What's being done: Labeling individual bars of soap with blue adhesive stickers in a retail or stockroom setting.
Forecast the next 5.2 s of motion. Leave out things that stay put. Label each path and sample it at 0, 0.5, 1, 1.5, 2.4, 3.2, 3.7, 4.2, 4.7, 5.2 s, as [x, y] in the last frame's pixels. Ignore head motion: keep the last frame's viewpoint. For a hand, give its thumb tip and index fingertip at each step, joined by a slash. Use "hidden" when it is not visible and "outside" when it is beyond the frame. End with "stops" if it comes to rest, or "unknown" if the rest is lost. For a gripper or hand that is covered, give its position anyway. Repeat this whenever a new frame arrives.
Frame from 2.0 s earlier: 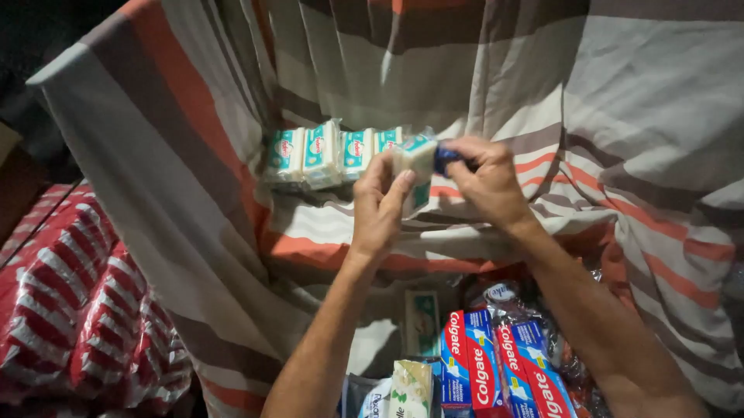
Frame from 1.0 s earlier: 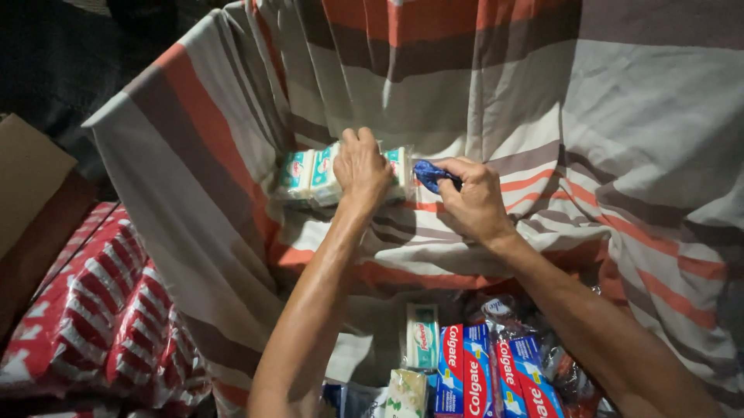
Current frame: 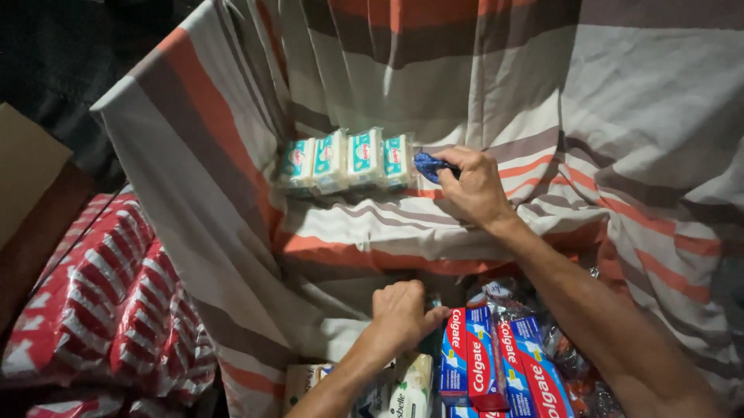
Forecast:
blue cloth: [430, 166] [429, 167] [430, 167] [431, 165] [399, 183] [403, 182] [418, 164] [416, 148] [422, 141] [404, 157]
white soap bar in teal-printed wrapper: [431, 316] [428, 322] [429, 326] [427, 297] [401, 183] [399, 183] [406, 183] [408, 184] [405, 181] [394, 183]
left hand: [449, 308]/[417, 302] [443, 311]/[424, 304] [446, 316]/[408, 320] [423, 298]/[419, 268] [384, 144]/[403, 159] [384, 146]/[409, 165] [395, 147]/[415, 157] [404, 152]/[419, 153] [392, 156]/[409, 154] [377, 145]/[404, 154]
right hand: [441, 167]/[426, 160] [440, 167]/[423, 160] [442, 168]/[425, 160] [444, 167]/[425, 160] [411, 202]/[403, 188] [410, 197]/[400, 193] [439, 185]/[422, 182] [434, 161]/[416, 153] [438, 153]/[424, 142] [411, 174]/[396, 163]

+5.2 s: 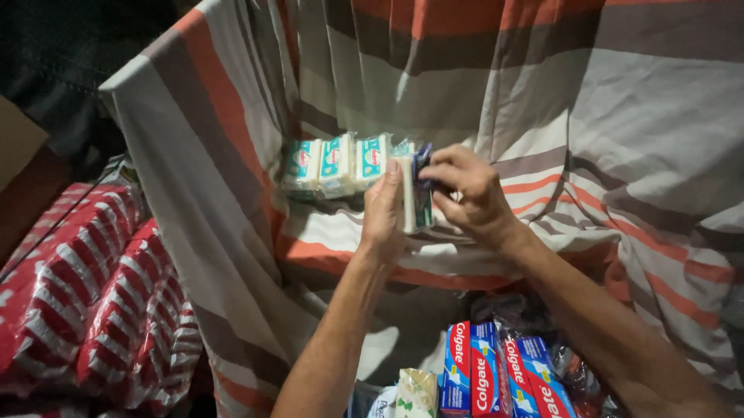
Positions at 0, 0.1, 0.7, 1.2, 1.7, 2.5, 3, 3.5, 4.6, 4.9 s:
blue cloth: [424, 170] [425, 163] [411, 223] [411, 218] [416, 198] [433, 221] [450, 192] [425, 163] [427, 171] [433, 203]
white soap bar in teal-printed wrapper: [414, 195] [415, 195] [413, 194] [416, 194] [417, 201] [412, 199] [423, 203] [421, 203] [425, 212] [415, 200]
left hand: [398, 155]/[423, 166] [401, 152]/[426, 169] [412, 163]/[403, 170] [404, 162]/[410, 164] [407, 163]/[417, 166] [393, 160]/[417, 175] [412, 159]/[422, 169] [414, 156]/[424, 170] [414, 173]/[415, 179] [400, 166]/[405, 172]
right hand: [431, 187]/[417, 175] [431, 183]/[416, 173] [424, 240]/[412, 243] [423, 238]/[411, 240] [435, 220]/[417, 218] [431, 224]/[418, 217] [459, 206]/[444, 192] [442, 173]/[428, 167] [443, 177]/[432, 173] [439, 223]/[422, 209]

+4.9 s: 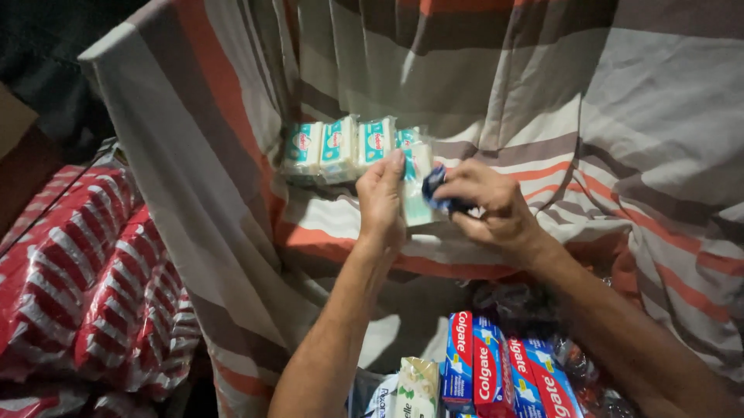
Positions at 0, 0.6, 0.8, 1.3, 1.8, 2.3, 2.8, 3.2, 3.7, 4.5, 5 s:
blue cloth: [438, 189] [432, 167] [409, 206] [411, 202] [413, 197] [430, 160] [437, 169] [432, 163] [451, 152] [413, 178] [429, 158]
white soap bar in teal-printed wrapper: [418, 186] [394, 175] [386, 176] [384, 174] [385, 170] [410, 180] [413, 180] [408, 178] [419, 167] [422, 164] [424, 186]
left hand: [404, 150]/[409, 157] [358, 151]/[375, 150] [350, 153]/[371, 148] [348, 149]/[369, 143] [349, 149]/[367, 143] [387, 144]/[399, 143] [393, 146]/[402, 149] [382, 148]/[388, 148] [416, 148]/[422, 141] [399, 150]/[414, 143] [412, 152]/[426, 144]
right hand: [445, 210]/[427, 196] [447, 190]/[432, 180] [422, 215]/[412, 217] [420, 211]/[411, 210] [426, 207]/[418, 213] [440, 177]/[425, 169] [439, 185]/[427, 177] [433, 180]/[425, 163] [438, 172]/[443, 152] [430, 183]/[415, 185] [435, 167]/[425, 170]

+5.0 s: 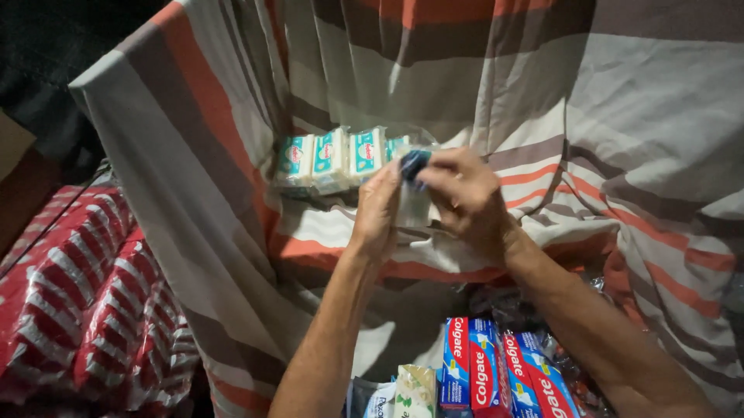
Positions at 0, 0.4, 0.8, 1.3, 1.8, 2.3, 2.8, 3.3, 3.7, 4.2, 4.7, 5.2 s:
blue cloth: [415, 166] [415, 181] [430, 152] [428, 154] [417, 166] [408, 184] [404, 202] [408, 187] [420, 158] [416, 171] [403, 211] [446, 152]
left hand: [400, 160]/[414, 153] [398, 157]/[407, 164] [397, 157]/[407, 159] [401, 161]/[411, 162] [401, 160]/[413, 165] [396, 159]/[407, 166] [401, 159]/[398, 169] [393, 158]/[413, 147] [406, 158]/[419, 147] [393, 158]/[404, 146] [387, 154]/[397, 161] [431, 188]/[419, 168]
right hand: [422, 175]/[412, 178] [426, 199]/[418, 193] [443, 166]/[430, 160] [441, 167]/[428, 162] [429, 184]/[419, 172] [419, 197]/[408, 191] [413, 212]/[404, 211] [416, 202]/[406, 188] [431, 171]/[422, 159] [425, 187]/[413, 173] [414, 220]/[400, 213] [454, 162]/[440, 150]

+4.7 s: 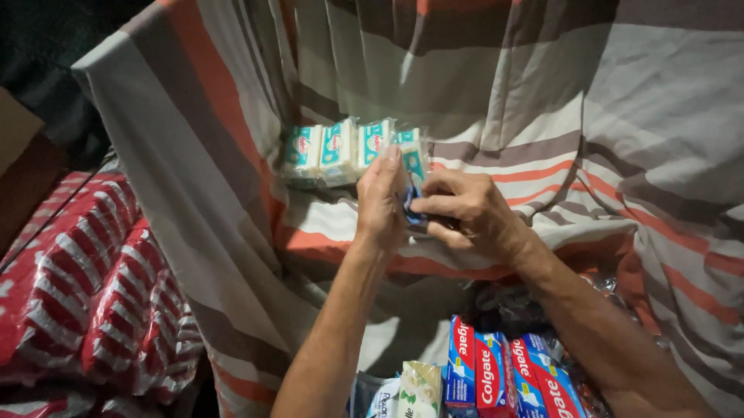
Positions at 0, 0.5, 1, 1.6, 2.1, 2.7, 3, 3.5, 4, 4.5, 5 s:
blue cloth: [413, 207] [458, 147] [455, 151] [440, 159] [454, 150] [442, 204] [461, 160] [454, 191] [483, 162] [463, 136] [446, 133]
white soap bar in teal-printed wrapper: [412, 183] [421, 186] [429, 176] [424, 180] [418, 169] [399, 166] [409, 162] [414, 158] [435, 155] [437, 126] [412, 136]
left hand: [396, 148]/[406, 155] [441, 183]/[429, 162] [430, 199]/[437, 146] [430, 198]/[437, 153] [426, 191]/[423, 142] [412, 164]/[384, 127] [421, 175]/[388, 145] [418, 157]/[394, 148] [437, 165]/[420, 158] [348, 159]/[369, 144] [350, 157]/[371, 146]
right hand: [423, 216]/[409, 208] [467, 157]/[452, 145] [471, 163]/[452, 154] [458, 175]/[436, 166] [467, 158]/[449, 147] [436, 200]/[416, 203] [453, 164]/[449, 139] [433, 185]/[427, 164] [450, 161]/[450, 152] [446, 120]/[450, 128] [426, 125]/[426, 124]

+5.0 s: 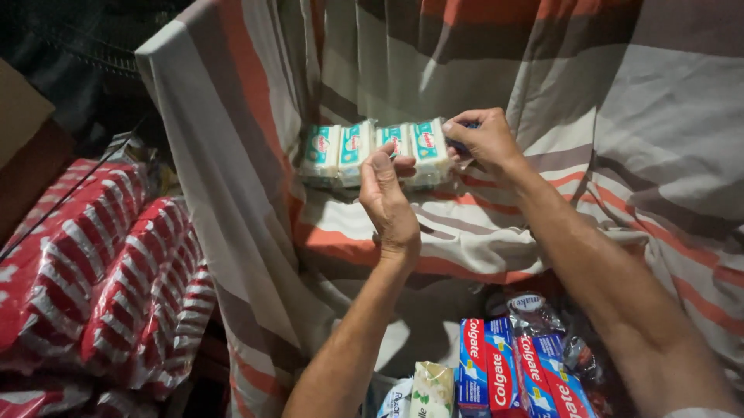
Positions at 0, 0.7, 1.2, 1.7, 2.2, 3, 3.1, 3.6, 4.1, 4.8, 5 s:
blue cloth: [463, 139] [509, 180] [520, 205] [520, 203] [522, 200] [423, 179] [429, 154] [420, 180] [448, 143] [444, 147] [452, 162]
cream floral Plusbelle soap bar: [432, 392] [432, 392] [432, 392] [443, 398] [411, 210] [424, 186] [426, 188] [418, 179] [440, 178] stops
left hand: [376, 156]/[394, 147] [402, 152]/[420, 159] [445, 363]/[438, 324] outside/[455, 353] [454, 214]/[424, 186] [408, 146]/[434, 159] [413, 144]/[440, 151] [400, 140]/[426, 155] [450, 194]/[437, 150] [444, 194]/[431, 153] [445, 192]/[430, 152]
right hand: [444, 130]/[443, 129] [495, 183]/[492, 172] [513, 208]/[506, 199] [528, 222]/[511, 193] [530, 215]/[515, 188] [432, 184]/[423, 175] [436, 163]/[428, 151] [433, 200]/[417, 184] [473, 145]/[452, 141] [464, 157]/[448, 146] [472, 165]/[453, 160]

